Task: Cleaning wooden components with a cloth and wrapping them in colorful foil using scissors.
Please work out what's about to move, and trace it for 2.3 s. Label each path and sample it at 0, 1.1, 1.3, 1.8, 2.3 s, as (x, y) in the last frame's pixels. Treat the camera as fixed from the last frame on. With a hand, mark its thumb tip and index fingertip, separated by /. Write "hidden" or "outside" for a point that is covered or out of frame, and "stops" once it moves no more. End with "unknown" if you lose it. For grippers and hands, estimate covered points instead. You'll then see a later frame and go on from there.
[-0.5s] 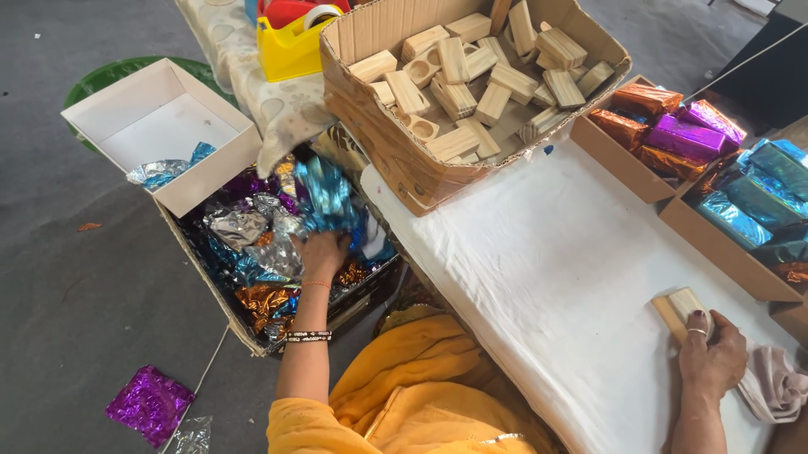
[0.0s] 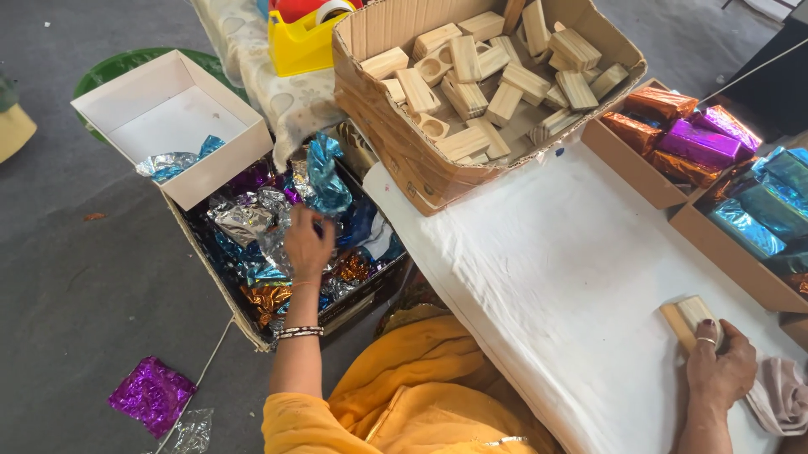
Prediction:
crumpled silver and orange foil: hidden (278, 168) (299, 183) (303, 153) (454, 245)
left hand: (321, 220)/(316, 221) (336, 217)/(337, 206) (344, 231)/(341, 213) (341, 195)/(335, 196) (487, 278)/(491, 258)
right hand: (707, 330)/(719, 330) (703, 328)/(714, 328) (702, 328)/(714, 328) (702, 327)/(714, 326) (679, 316)/(714, 312)

